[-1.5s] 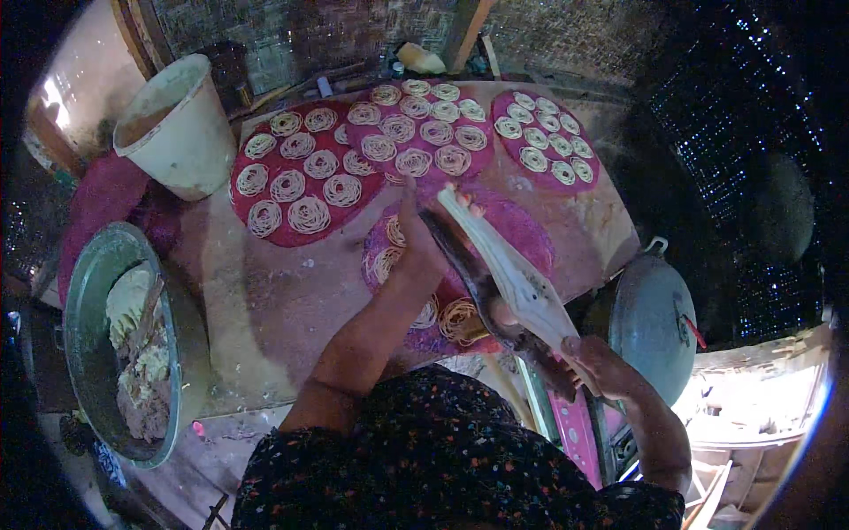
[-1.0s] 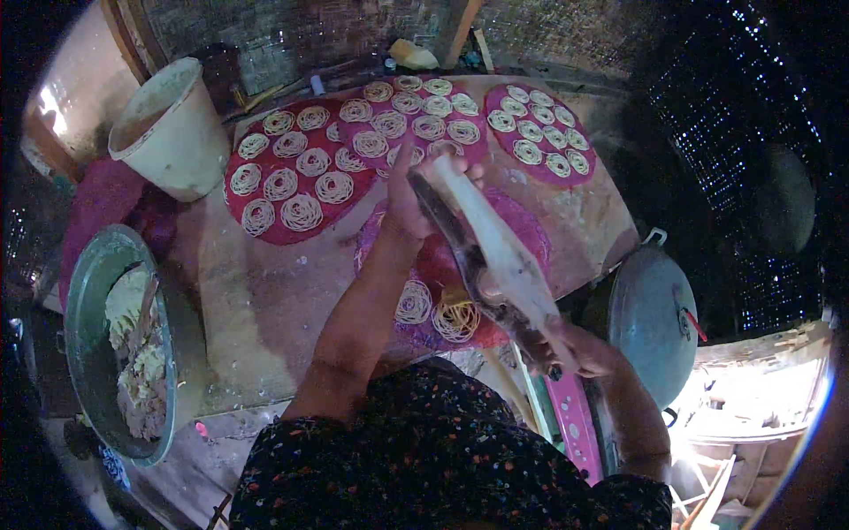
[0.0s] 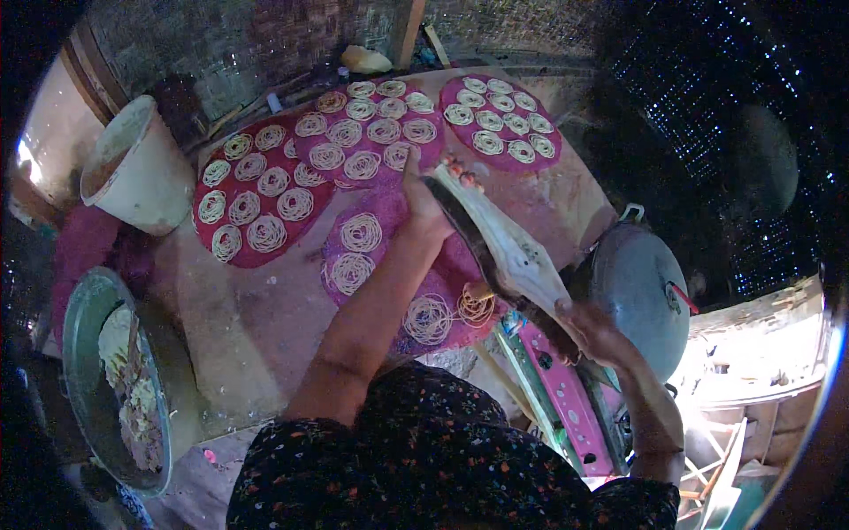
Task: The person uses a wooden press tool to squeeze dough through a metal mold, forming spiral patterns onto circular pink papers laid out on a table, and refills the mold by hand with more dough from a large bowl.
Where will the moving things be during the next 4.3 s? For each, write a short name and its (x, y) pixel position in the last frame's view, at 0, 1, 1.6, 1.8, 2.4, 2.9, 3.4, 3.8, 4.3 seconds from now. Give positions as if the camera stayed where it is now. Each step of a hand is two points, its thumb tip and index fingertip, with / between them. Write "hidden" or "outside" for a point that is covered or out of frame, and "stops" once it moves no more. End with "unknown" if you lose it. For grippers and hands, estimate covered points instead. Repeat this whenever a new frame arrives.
pale wooden press plunger: (517, 257) (499, 236) (529, 224) (525, 217) (530, 227) (507, 214) (498, 179) (497, 173) (481, 182)
dark two-handled mold with brass cylinder: (494, 278) (490, 264) (513, 246) (508, 239) (512, 250) (494, 235) (487, 203) (486, 197) (475, 205)
left hand: (418, 149)/(444, 162) (396, 163)/(401, 171) (429, 142)/(462, 151) (430, 129)/(456, 141) (435, 140)/(455, 152) (424, 124)/(440, 138) (411, 104)/(427, 116) (410, 97)/(422, 109) (403, 118)/(412, 129)
right hand: (563, 304)/(558, 336) (499, 299)/(482, 288) (574, 247)/(560, 285) (570, 247)/(563, 285) (577, 258)/(573, 286) (553, 238)/(542, 270) (543, 198)/(546, 237) (542, 189)/(544, 227) (524, 195)/(526, 224)

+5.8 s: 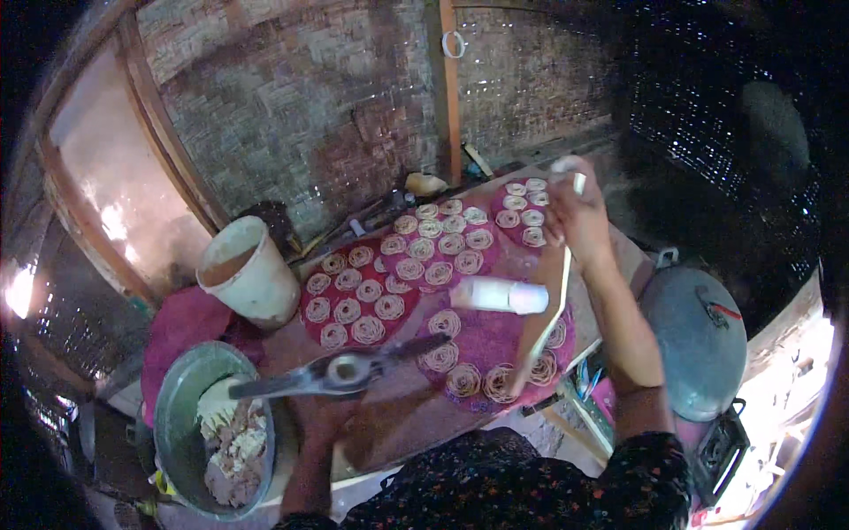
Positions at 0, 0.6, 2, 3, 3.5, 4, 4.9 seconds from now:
pale wooden press plunger: (541, 297) (329, 388) (340, 388) (146, 417) hidden hidden (101, 455)
dark two-handled mold with brass cylinder: (345, 371) (256, 371) (282, 367) (125, 420) (158, 432) (159, 447) (129, 420)
wooden dough spatula: hidden hidden hidden (228, 419) (247, 428) (253, 423) (206, 418)
left hand: (343, 376)/(354, 362) (280, 381)/(271, 362) (310, 385)/(295, 365) (133, 406)/(118, 406) (152, 413)/(136, 408) (152, 433)/(139, 427) (120, 409)/(110, 404)
right hand: (548, 194)/(548, 185) (518, 370)/(516, 350) (516, 391)/(518, 380) (236, 405)/(228, 405) (260, 427)/(243, 423) (266, 421)/(242, 414) (210, 408)/(209, 401)

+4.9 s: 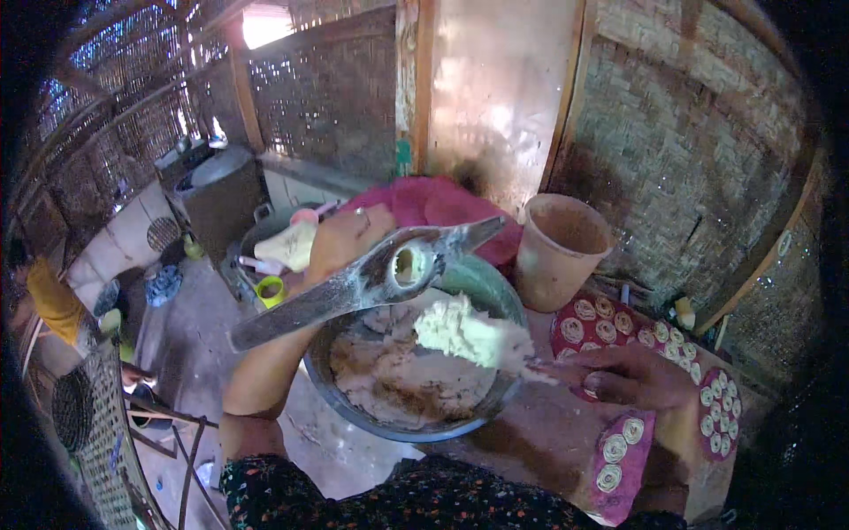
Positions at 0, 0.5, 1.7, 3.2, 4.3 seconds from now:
pale wooden press plunger: (289, 246) hidden (315, 285) hidden (619, 401)
dark two-handled mold with brass cylinder: (401, 268) (434, 285) (427, 301) (415, 234) (454, 362)
wooden dough spatula: (511, 360) (484, 312) (487, 307) (474, 248) (506, 360)
scoop of pale dough: (464, 331) (467, 288) (471, 301) (444, 212) (460, 355)
left hand: (398, 245)/(394, 228) (450, 301)/(456, 252) (430, 272)/(430, 239) (450, 235)/(438, 200) (458, 355)/(465, 333)
right hand: (587, 385)/(563, 366) (540, 348)/(517, 317) (549, 351)/(525, 315) (528, 329)/(521, 302) (623, 415)/(586, 401)

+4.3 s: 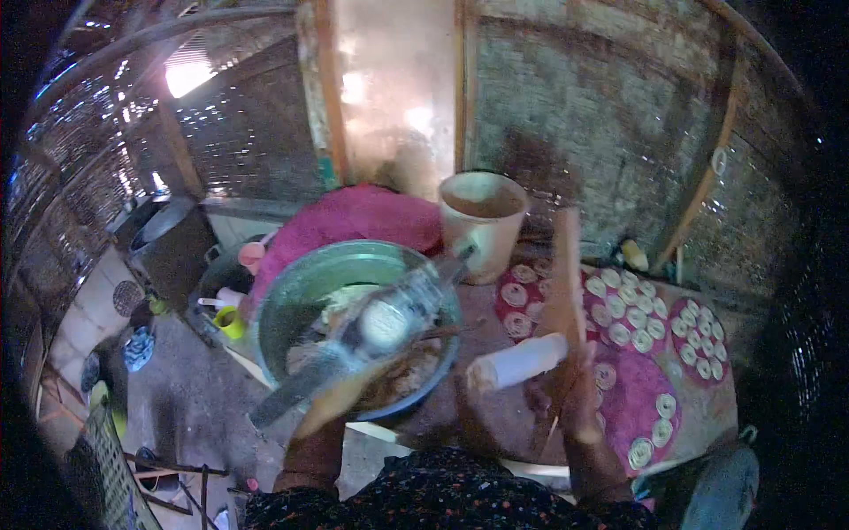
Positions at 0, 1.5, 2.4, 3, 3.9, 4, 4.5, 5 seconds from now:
pale wooden press plunger: (560, 342) (707, 419) (672, 407) (675, 416) (677, 390) (673, 387) (654, 372) (657, 372)
dark two-handled mold with brass cylinder: (378, 329) (666, 430) (650, 418) (654, 428) (655, 404) (651, 399) (637, 383) (642, 383)
left hand: (378, 321)/(384, 302) (693, 318)/(718, 334) (626, 327)/(649, 339) (620, 338)/(647, 350) (614, 317)/(643, 328) (610, 314)/(639, 324) (592, 301)/(615, 312) (601, 301)/(619, 313)
right hand: (566, 354)/(527, 349) (710, 456)/(660, 478) (694, 429)/(667, 460) (694, 439)/(675, 467) (699, 406)/(677, 434) (694, 404)/(675, 432) (677, 391)/(668, 416) (679, 396)/(670, 420)

